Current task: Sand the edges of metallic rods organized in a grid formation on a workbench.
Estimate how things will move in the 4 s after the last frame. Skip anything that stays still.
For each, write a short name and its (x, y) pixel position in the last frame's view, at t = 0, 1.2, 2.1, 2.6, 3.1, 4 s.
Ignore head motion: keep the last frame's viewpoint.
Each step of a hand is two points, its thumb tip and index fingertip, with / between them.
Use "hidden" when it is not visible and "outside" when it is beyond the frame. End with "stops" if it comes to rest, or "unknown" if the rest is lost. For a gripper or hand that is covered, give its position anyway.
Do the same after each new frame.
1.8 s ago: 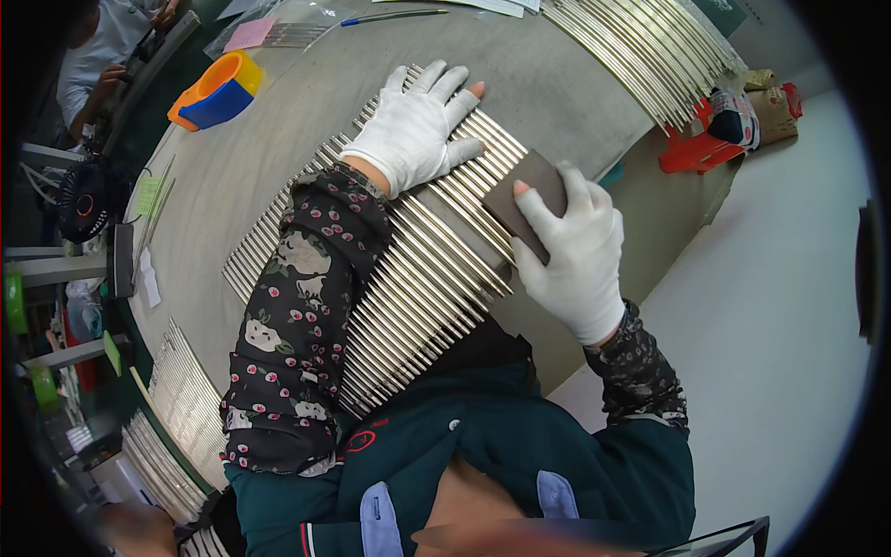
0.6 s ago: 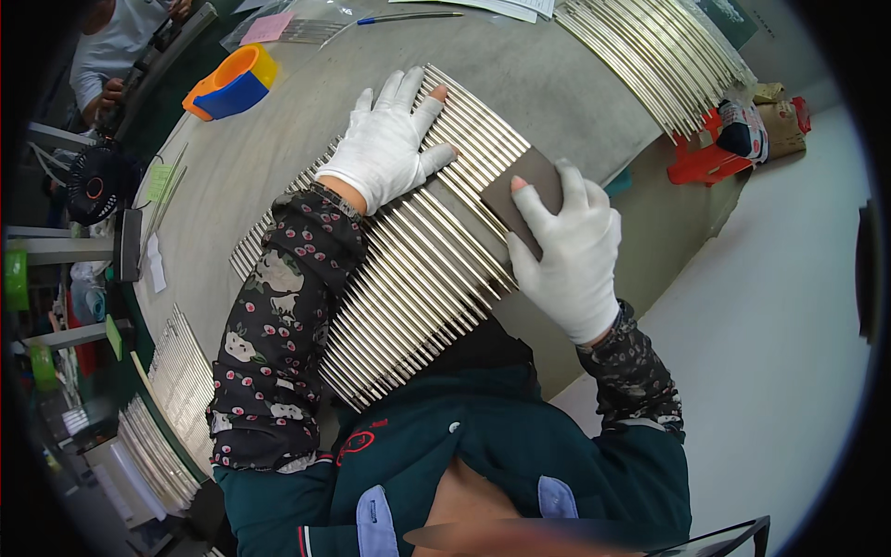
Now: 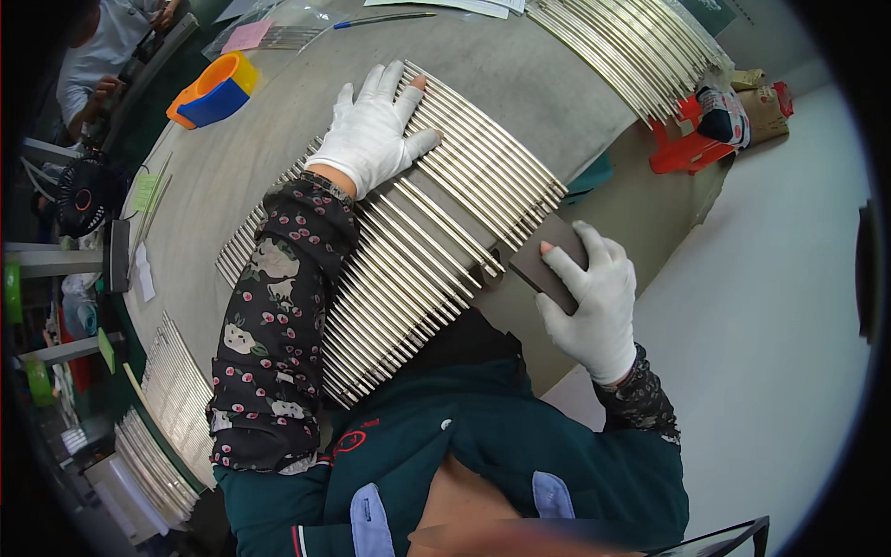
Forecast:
dark brown sanding block: (553, 260) (535, 245) (626, 225) (536, 279) (453, 338) (504, 272)
large batch of metal rods: (376, 262) (375, 248) (367, 259) (383, 238) (379, 244) (378, 234)
left hand: (433, 135)/(418, 80) (509, 170)/(501, 119) (354, 248)/(359, 174) (384, 195)/(384, 132) (365, 206)/(370, 145) (373, 155)/(346, 105)
right hand: (552, 298)/(551, 251) (549, 269)/(550, 220) (617, 252)/(631, 210) (529, 311)/(536, 265) (487, 353)/(470, 313) (502, 302)/(502, 254)

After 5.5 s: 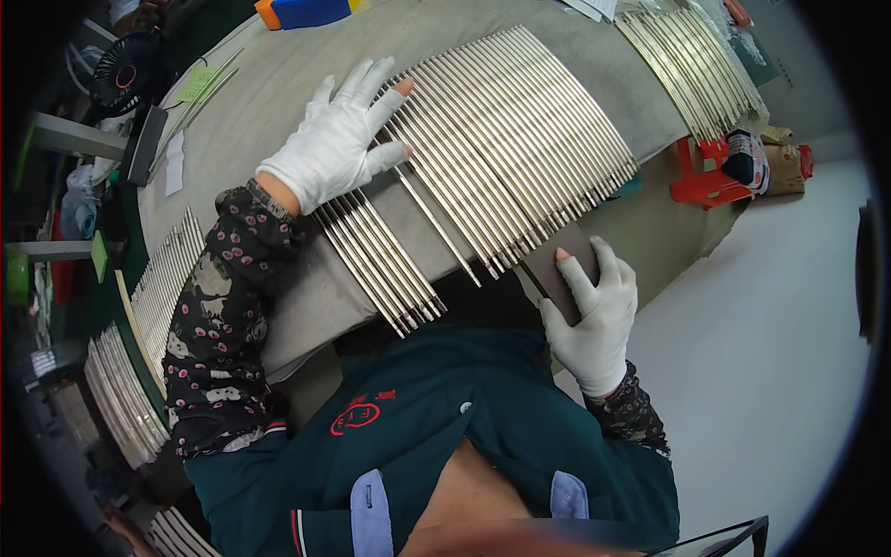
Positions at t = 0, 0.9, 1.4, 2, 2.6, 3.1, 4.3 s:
dark brown sanding block: (557, 274) (581, 275) (581, 270) (504, 269) (464, 229) (542, 266) (535, 304)
left hand: (406, 147)/(404, 81) (362, 140)/(364, 88) (369, 150)/(385, 93) (402, 154)/(388, 93) (412, 158)/(393, 88) (397, 167)/(376, 99) (419, 174)/(427, 112)
right hand: (551, 308)/(564, 258) (571, 306)/(586, 258) (572, 303)/(586, 254) (507, 317)/(501, 256) (476, 287)/(462, 227) (540, 311)/(535, 254) (529, 344)/(535, 295)

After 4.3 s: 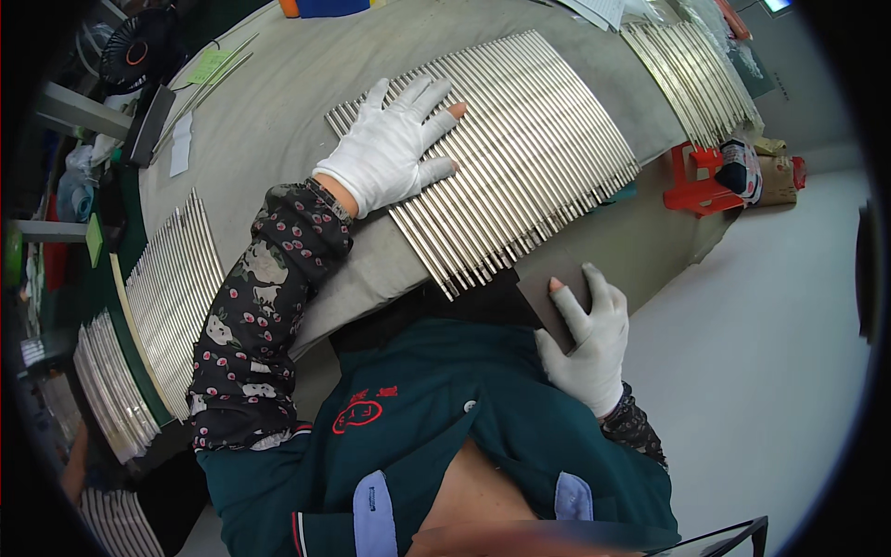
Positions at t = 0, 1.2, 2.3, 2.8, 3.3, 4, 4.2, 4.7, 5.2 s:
dark brown sanding block: (557, 292) hidden (546, 230) (600, 188) (661, 197) (646, 185) (633, 171) (499, 96) (513, 48)
large batch of metal rods: (466, 174) (456, 170) (452, 155) (468, 123) (459, 150) (469, 163) (467, 165) (468, 171) (468, 176)
left hand: (447, 163)/(458, 105) (448, 178)/(461, 116) (469, 157)/(473, 102) (539, 251)/(552, 189) (541, 314)/(577, 262) (528, 228)/(539, 163) (535, 227)/(545, 162) (535, 232)/(527, 183) (544, 230)/(547, 169)

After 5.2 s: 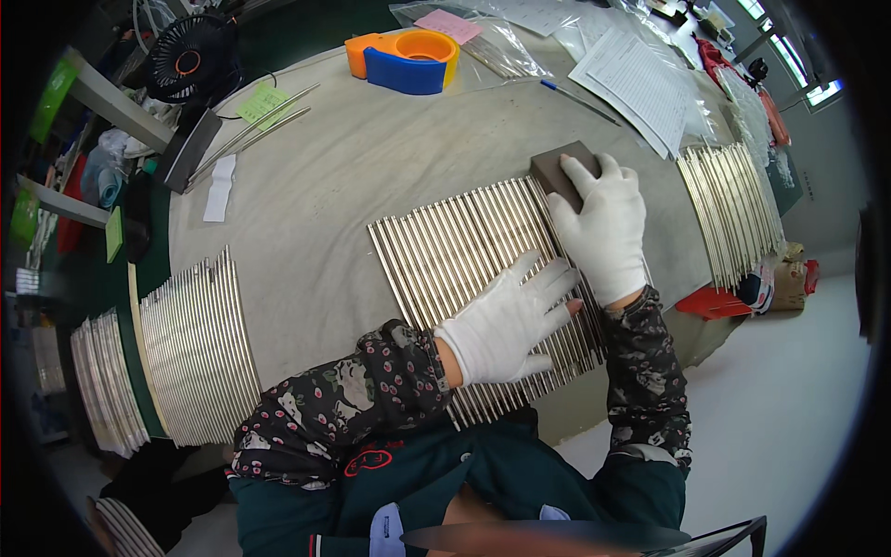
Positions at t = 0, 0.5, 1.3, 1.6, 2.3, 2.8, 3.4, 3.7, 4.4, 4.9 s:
dark brown sanding block: (565, 174) (580, 186) (637, 243) (514, 244) (527, 213) (512, 229) (534, 206) (578, 187) (565, 298) (562, 296)
left hand: (547, 362)/(566, 303) (552, 360)/(568, 298) (520, 293)/(546, 245) (534, 389)/(554, 340) (548, 386)/(576, 329) (545, 382)/(568, 330) (539, 387)/(566, 333) (548, 381)/(573, 328) (456, 179)/(457, 170) (469, 184)/(460, 180)
right hand: (548, 206)/(557, 166) (561, 215)/(571, 173) (618, 270)/(639, 226) (524, 275)/(530, 227) (544, 228)/(556, 186) (556, 223)/(569, 184) (526, 236)/(536, 191) (552, 211)/(564, 170) (535, 333)/(570, 279) (532, 325)/(564, 278)

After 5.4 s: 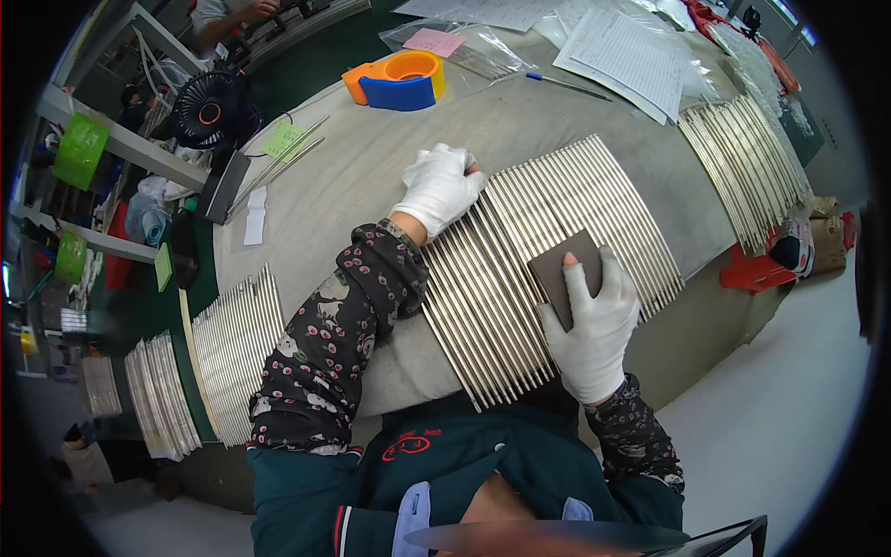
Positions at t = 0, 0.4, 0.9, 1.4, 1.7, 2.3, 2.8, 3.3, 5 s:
dark brown sanding block: (567, 274) (579, 261) (497, 208) (506, 190) (627, 198) (624, 225) (682, 176) (689, 183) (689, 183)
large batch of metal rods: (515, 274) (514, 272) (516, 275) (515, 274) (515, 279) (505, 280) (516, 272) (496, 285) (469, 296)
left hand: (479, 178)/(470, 176) (485, 172)/(483, 174) (487, 173)/(485, 175) (484, 174)/(485, 173) (481, 178)/(477, 173) (581, 360)/(606, 312) (574, 364)/(608, 313) (528, 379)/(557, 328) (411, 231)/(393, 196)
right hand: (549, 308)/(569, 259) (557, 298)/(579, 244) (522, 215)/(542, 169) (512, 221)/(524, 173) (621, 224)/(639, 179) (616, 257)/(629, 208) (677, 190)/(696, 164) (564, 301)/(557, 232) (534, 199)/(541, 164)

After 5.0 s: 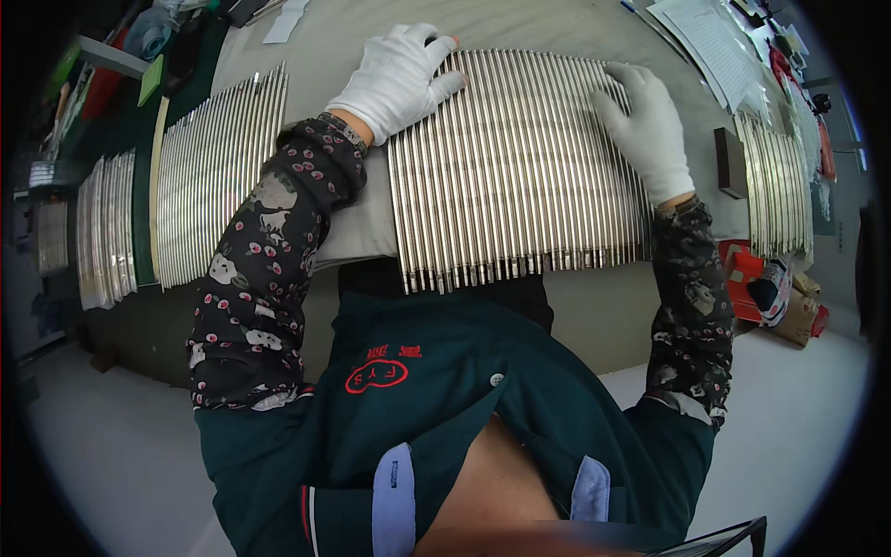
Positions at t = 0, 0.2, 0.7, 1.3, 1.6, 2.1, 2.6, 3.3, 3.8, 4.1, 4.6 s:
large batch of metal rods: (494, 164) (494, 166) (486, 168) (495, 205) (492, 198) (513, 191) (512, 11) (486, 134) (430, 154) stops
small batch of metal rods: hidden hidden (638, 149) (638, 149) (638, 149) (638, 149) (638, 149) (638, 149) (638, 149) (624, 151) (612, 154)
left hand: (458, 77)/(449, 40) (463, 66)/(454, 41) (452, 69)/(455, 45) (453, 122)/(456, 77) (380, 282)/(443, 228) (522, 248)/(578, 277) (549, 34)/outside (495, 80)/(445, 33) (462, 159)/(483, 103) (566, 179)/(618, 138) (559, 220)/(634, 194)
right hand: (598, 98)/(612, 73) (482, 93)/(502, 42) (473, 94)/(492, 43) (502, 130)/(532, 68) (619, 279)/(596, 315) (513, 296)/(493, 279) (537, 57)/(545, 25) (452, 197)/(460, 171) (651, 152)/(668, 153) (626, 165)/(647, 178) (611, 253)/(592, 269)

